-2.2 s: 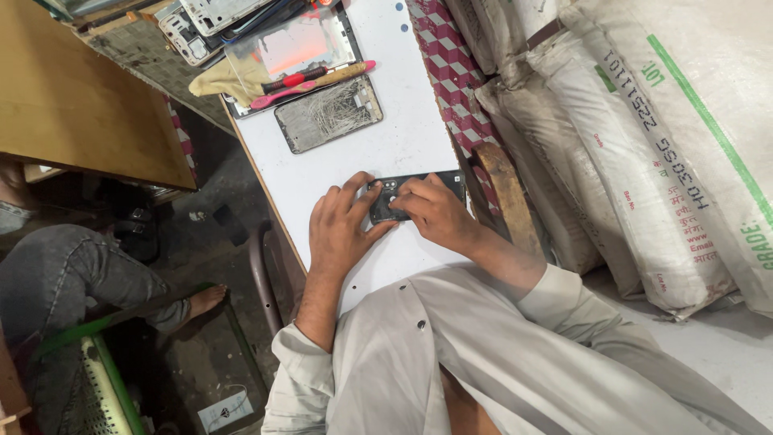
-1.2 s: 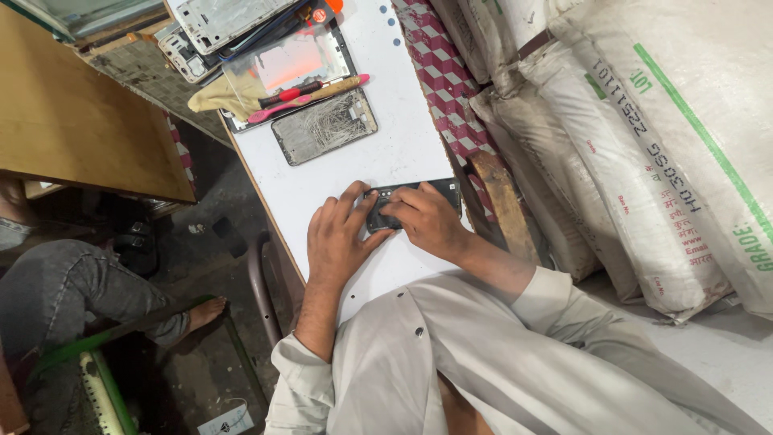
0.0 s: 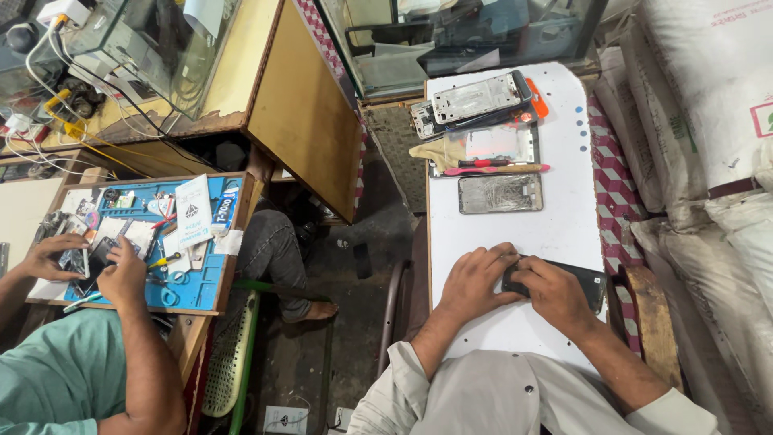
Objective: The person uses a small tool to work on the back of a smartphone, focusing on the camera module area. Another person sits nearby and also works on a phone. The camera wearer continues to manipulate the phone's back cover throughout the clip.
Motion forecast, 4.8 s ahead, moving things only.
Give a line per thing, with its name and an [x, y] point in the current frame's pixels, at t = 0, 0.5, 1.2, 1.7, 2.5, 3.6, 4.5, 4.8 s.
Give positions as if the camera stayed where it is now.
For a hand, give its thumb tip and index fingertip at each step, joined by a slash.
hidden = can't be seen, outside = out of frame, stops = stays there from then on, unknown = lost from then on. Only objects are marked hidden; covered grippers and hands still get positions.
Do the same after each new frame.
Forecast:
right hand: [528, 280]/[515, 274] [529, 280]/[514, 275] [533, 289]/[522, 285] [530, 288]/[521, 285] [535, 289]/[523, 284] [552, 295]/[547, 289] [533, 289]/[533, 282] [534, 289]/[535, 282]

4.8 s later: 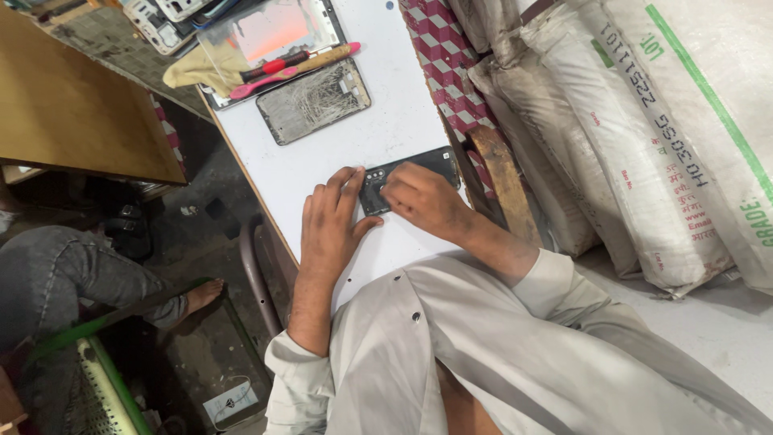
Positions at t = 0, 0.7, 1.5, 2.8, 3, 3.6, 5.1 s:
black smartphone: [408, 181] [409, 185] [396, 181] [395, 169] [402, 176] [422, 172] [414, 162]
small thin metal tool: [382, 191] hidden hidden hidden hidden [395, 181] [386, 181]
left hand: [379, 230]/[359, 172] [381, 225]/[360, 171] [374, 221]/[348, 170] [366, 211]/[343, 163] [374, 211]/[353, 170] [400, 218]/[372, 167] [396, 217]/[376, 175]
right hand: [387, 201]/[384, 194] [395, 207]/[382, 201] [380, 204]/[370, 196] [372, 197]/[367, 191] [377, 204]/[373, 198] [396, 191]/[398, 188] [393, 191]/[389, 182]

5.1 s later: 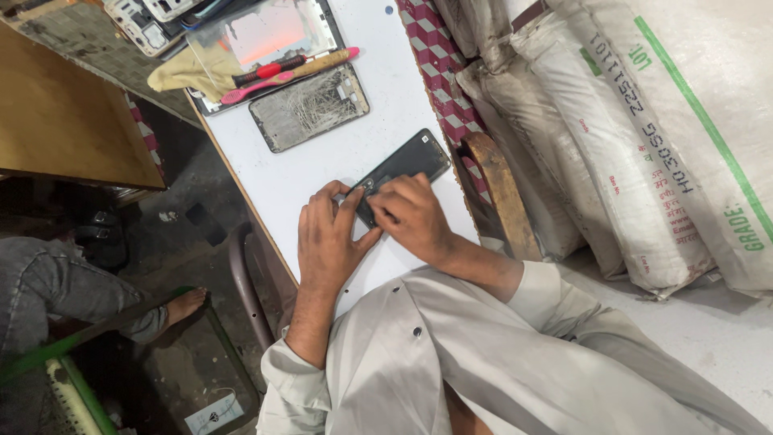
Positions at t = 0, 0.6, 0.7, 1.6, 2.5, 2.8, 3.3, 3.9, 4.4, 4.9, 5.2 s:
small thin metal tool: [370, 197] [371, 192] [371, 194] hidden hidden hidden [377, 196] [387, 179] [379, 197] [397, 175] [398, 182]
left hand: [379, 234]/[358, 191] [382, 234]/[359, 192] [383, 234]/[359, 193] [382, 229]/[344, 178] [380, 230]/[355, 192] [380, 230]/[355, 189] [379, 230]/[357, 192] stops
right hand: [377, 206]/[372, 198] [378, 202]/[375, 194] [377, 203]/[373, 196] [380, 202]/[372, 197] [395, 196]/[386, 195] [381, 205]/[379, 199] [386, 196]/[380, 191] [395, 181]/[388, 181] [390, 196]/[386, 193] [397, 181]/[395, 177] [400, 182]/[397, 179]

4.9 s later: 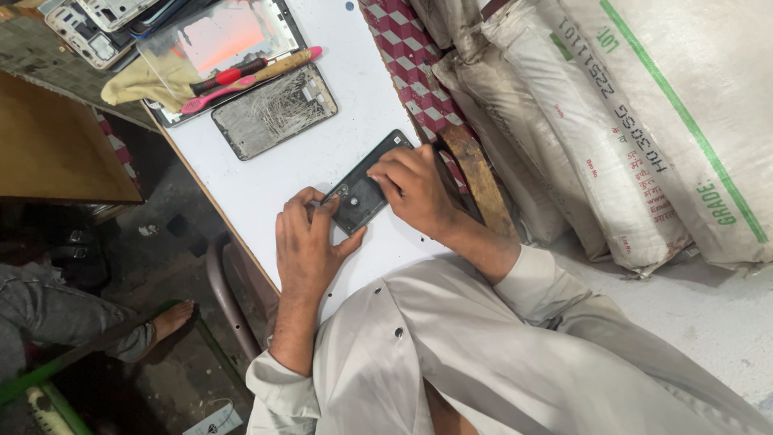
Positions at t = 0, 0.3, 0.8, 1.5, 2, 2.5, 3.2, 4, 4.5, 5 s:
black smartphone: [371, 182] [371, 181] [387, 183] [338, 167] stops
small thin metal tool: [370, 176] [372, 184] [376, 195] [324, 181] [330, 178] [337, 167] [338, 165] [344, 158] [340, 165] [339, 172]
left hand: [360, 233]/[333, 199] [360, 233]/[335, 199] [372, 233]/[349, 200] [331, 217]/[286, 170] [336, 222]/[295, 178] [337, 220]/[295, 172] stops
right hand: [371, 183]/[368, 178] [375, 183]/[371, 180] [385, 196]/[381, 190] [330, 183]/[325, 177] [335, 185]/[329, 177] [339, 174]/[333, 164] [343, 170]/[337, 162] [347, 164]/[340, 157] [345, 171]/[338, 164] [345, 176]/[338, 170]

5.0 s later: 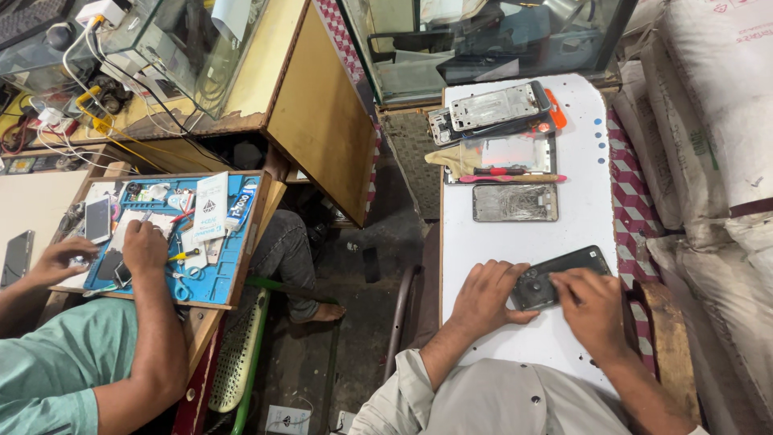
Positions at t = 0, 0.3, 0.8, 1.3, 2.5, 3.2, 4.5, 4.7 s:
small thin metal tool: [552, 279] [554, 279] [558, 278] [558, 277] [539, 289] [542, 286] [551, 279] [549, 280]
right hand: [554, 285]/[552, 277] [555, 284]/[553, 277] [559, 285]/[557, 277] [559, 284]/[557, 277] [542, 293]/[539, 286] [545, 292]/[543, 285] [552, 286]/[551, 278] [548, 288]/[548, 280]

